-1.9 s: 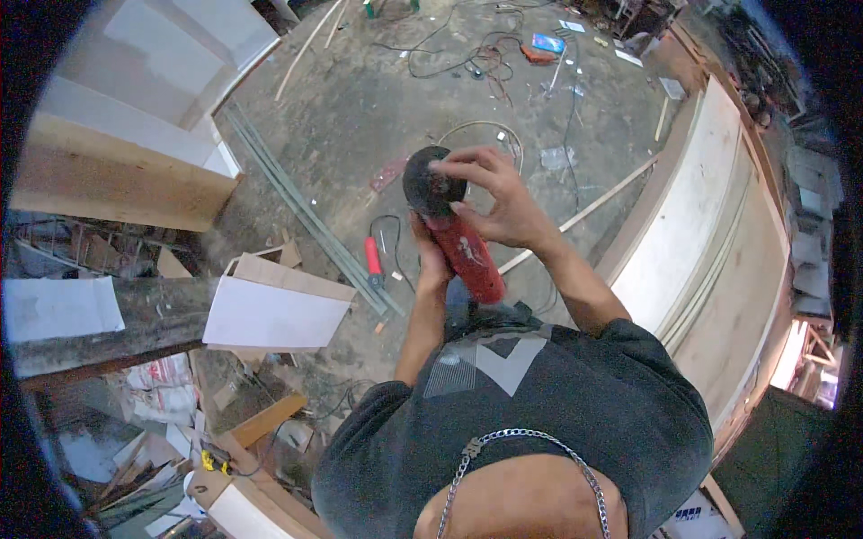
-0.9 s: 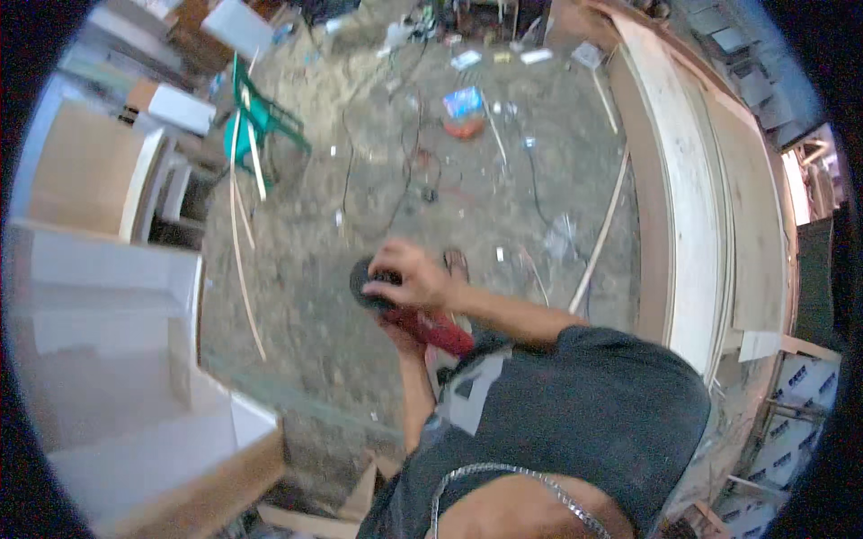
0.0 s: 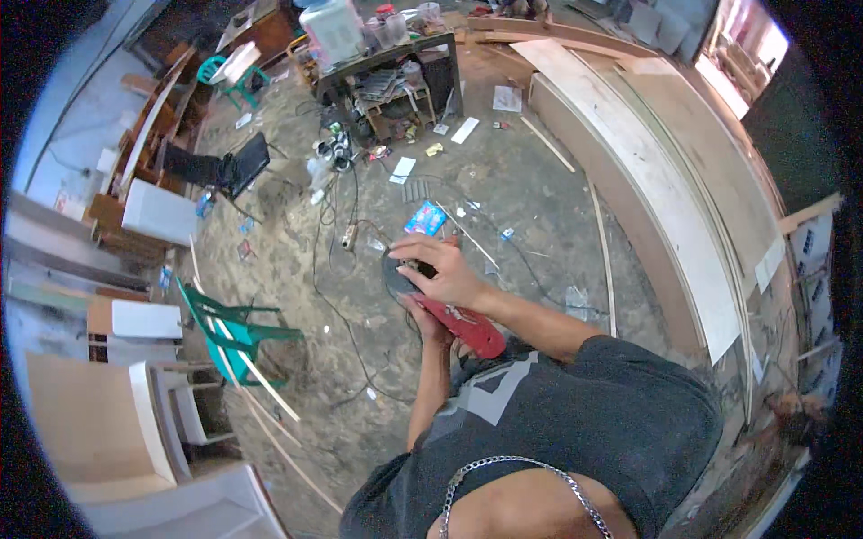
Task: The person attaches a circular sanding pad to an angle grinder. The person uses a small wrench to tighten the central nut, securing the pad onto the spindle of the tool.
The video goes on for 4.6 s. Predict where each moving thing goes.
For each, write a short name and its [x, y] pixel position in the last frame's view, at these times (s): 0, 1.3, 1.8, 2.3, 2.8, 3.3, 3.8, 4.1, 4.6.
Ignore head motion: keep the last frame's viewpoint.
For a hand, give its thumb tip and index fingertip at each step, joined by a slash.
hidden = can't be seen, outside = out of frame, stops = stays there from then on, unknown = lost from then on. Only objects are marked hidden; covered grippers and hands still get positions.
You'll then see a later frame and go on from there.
red angle grinder: [456, 318] [481, 96] [457, 65] [445, 57] [440, 63] [431, 65] stops
thin dark abrasive disc: [407, 268] [457, 64] [434, 43] [418, 40] [413, 48] [408, 58] [405, 55] [407, 56] [415, 33]
round metal lock nut: [411, 265] [457, 71] [432, 35] [418, 32] [413, 40] [405, 39] [403, 37] [422, 37] [416, 37]
left hand: [399, 290]/[419, 262] [446, 79]/[469, 78] [425, 57]/[449, 56] [414, 53]/[434, 51] [410, 61]/[429, 58] [402, 64]/[424, 59] stops
right hand: [406, 270]/[399, 253] [458, 58]/[463, 51] [435, 39]/[437, 32] [419, 34]/[416, 28] [416, 42]/[408, 39] [407, 41]/[402, 37] [403, 39]/[400, 37] [415, 33]/[414, 38] [420, 25]/[417, 27]

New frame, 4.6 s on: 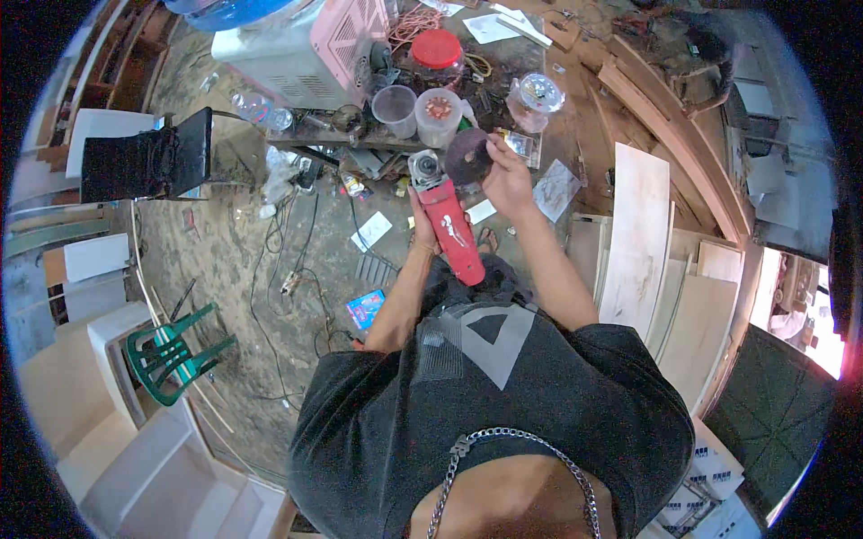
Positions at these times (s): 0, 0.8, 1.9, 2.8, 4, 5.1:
red angle grinder: [449, 226] [452, 225] [421, 227] [381, 255] [357, 264] [459, 370]
round metal lock nut: [464, 162] [438, 161] hidden hidden hidden hidden
left hand: [404, 186]/[455, 192] [409, 185]/[450, 179] [375, 202]/[419, 198] [332, 241]/[374, 228] [305, 257]/[341, 241] [459, 404]/[445, 396]
right hand: [494, 139]/[484, 136] [435, 173]/[450, 151] [496, 126]/[494, 132] [478, 108]/[492, 95] [494, 91]/[497, 83] [500, 322]/[491, 319]

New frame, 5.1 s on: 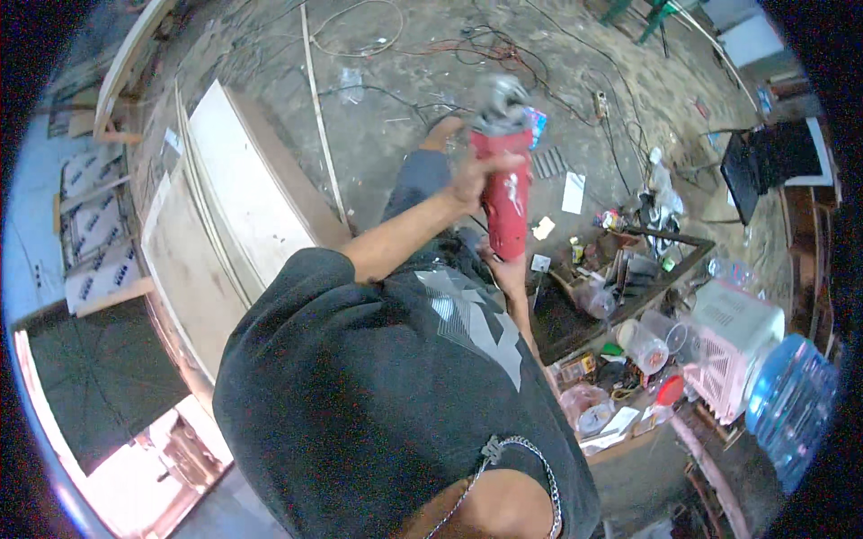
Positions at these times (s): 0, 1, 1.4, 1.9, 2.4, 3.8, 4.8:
red angle grinder: [504, 175] [176, 106] [171, 77] outside outside outside [471, 33]
left hand: [514, 154]/[519, 146] [146, 118]/[154, 91] [148, 82]/[151, 73] outside/[189, 5] outside [469, 5]/[471, 15] [483, 44]/[475, 49]
right hand: [484, 242]/[491, 236] [507, 49]/[502, 61] outside outside outside outside [467, 20]/[461, 35]

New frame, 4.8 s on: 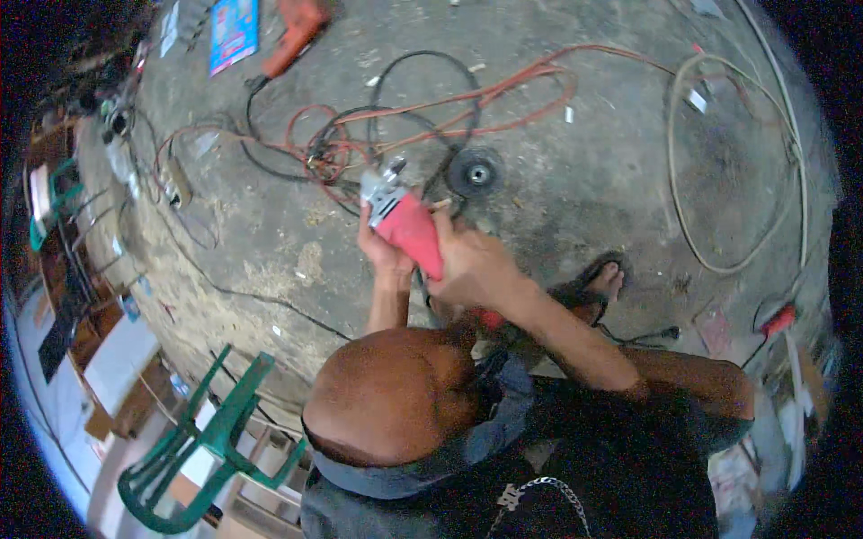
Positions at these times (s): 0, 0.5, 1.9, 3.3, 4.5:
red angle grinder: [409, 229] [413, 261] [439, 246] [454, 242] [455, 243]
left hand: [359, 201]/[388, 179] [351, 208]/[382, 180] [395, 184]/[422, 162] [406, 174]/[445, 162] [414, 172]/[448, 161]
right hand: [429, 274]/[440, 210] [464, 174]/[491, 143] [458, 138]/[469, 129] [509, 135]/[482, 126] [500, 159]/[491, 123]

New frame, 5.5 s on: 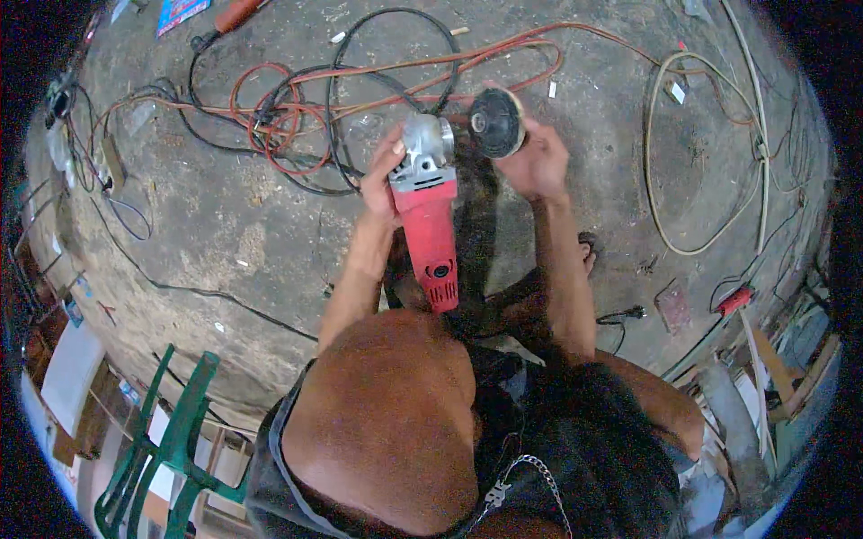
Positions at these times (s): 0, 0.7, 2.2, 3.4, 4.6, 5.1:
black and yellow round sanding pad: [496, 123] [481, 129] [446, 118] [464, 125] [490, 137] [491, 135]
left hand: [394, 142]/[419, 122] [405, 139]/[426, 121] [387, 145]/[420, 128] [388, 142]/[403, 121] [421, 137]/[434, 125] [423, 135]/[435, 122]
right hand: [531, 113]/[491, 85] [512, 125]/[476, 86] [507, 108]/[503, 89] [481, 122]/[458, 85] [512, 108]/[482, 95] [517, 119]/[497, 98]

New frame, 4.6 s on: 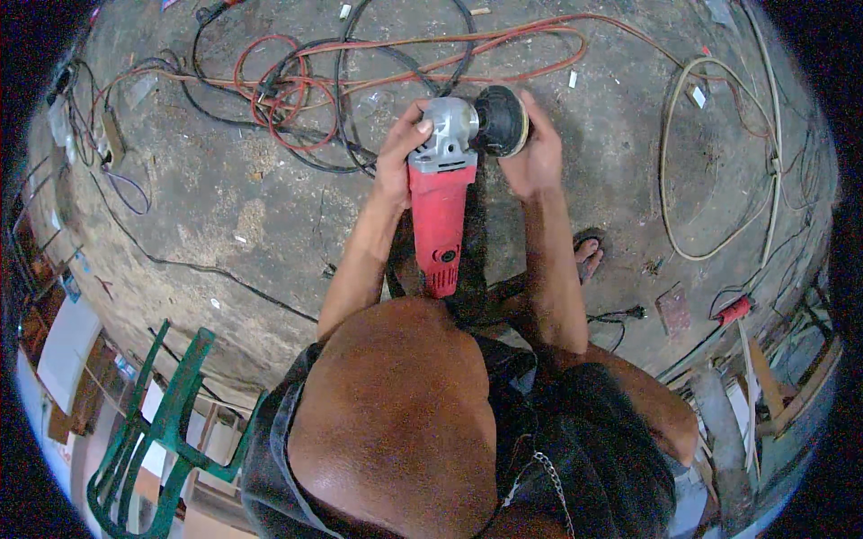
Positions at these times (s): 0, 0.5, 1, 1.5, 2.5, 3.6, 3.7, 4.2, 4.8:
red angle grinder: [440, 206] [439, 208] [443, 208] [443, 208] [445, 206] [437, 199] [444, 191] [457, 186] [467, 187]
black and yellow round sanding pad: [502, 121] [504, 119] [512, 123] [511, 121] [512, 122] [496, 115] [498, 106] [496, 73] [566, 95]
left hand: [427, 117]/[442, 104] [430, 114]/[443, 101] [441, 116]/[454, 106] [440, 117]/[451, 106] [440, 113]/[456, 106] [411, 111]/[447, 105] [414, 101]/[463, 100] [422, 89]/[479, 78] [422, 86]/[488, 72]
right hand: [528, 92]/[496, 75] [534, 103]/[512, 80] [545, 102]/[521, 80] [547, 99]/[512, 78] [551, 97]/[497, 98] [514, 87]/[503, 75] [519, 62]/[515, 63] [503, 117]/[521, 23] [546, 150]/[589, 39]

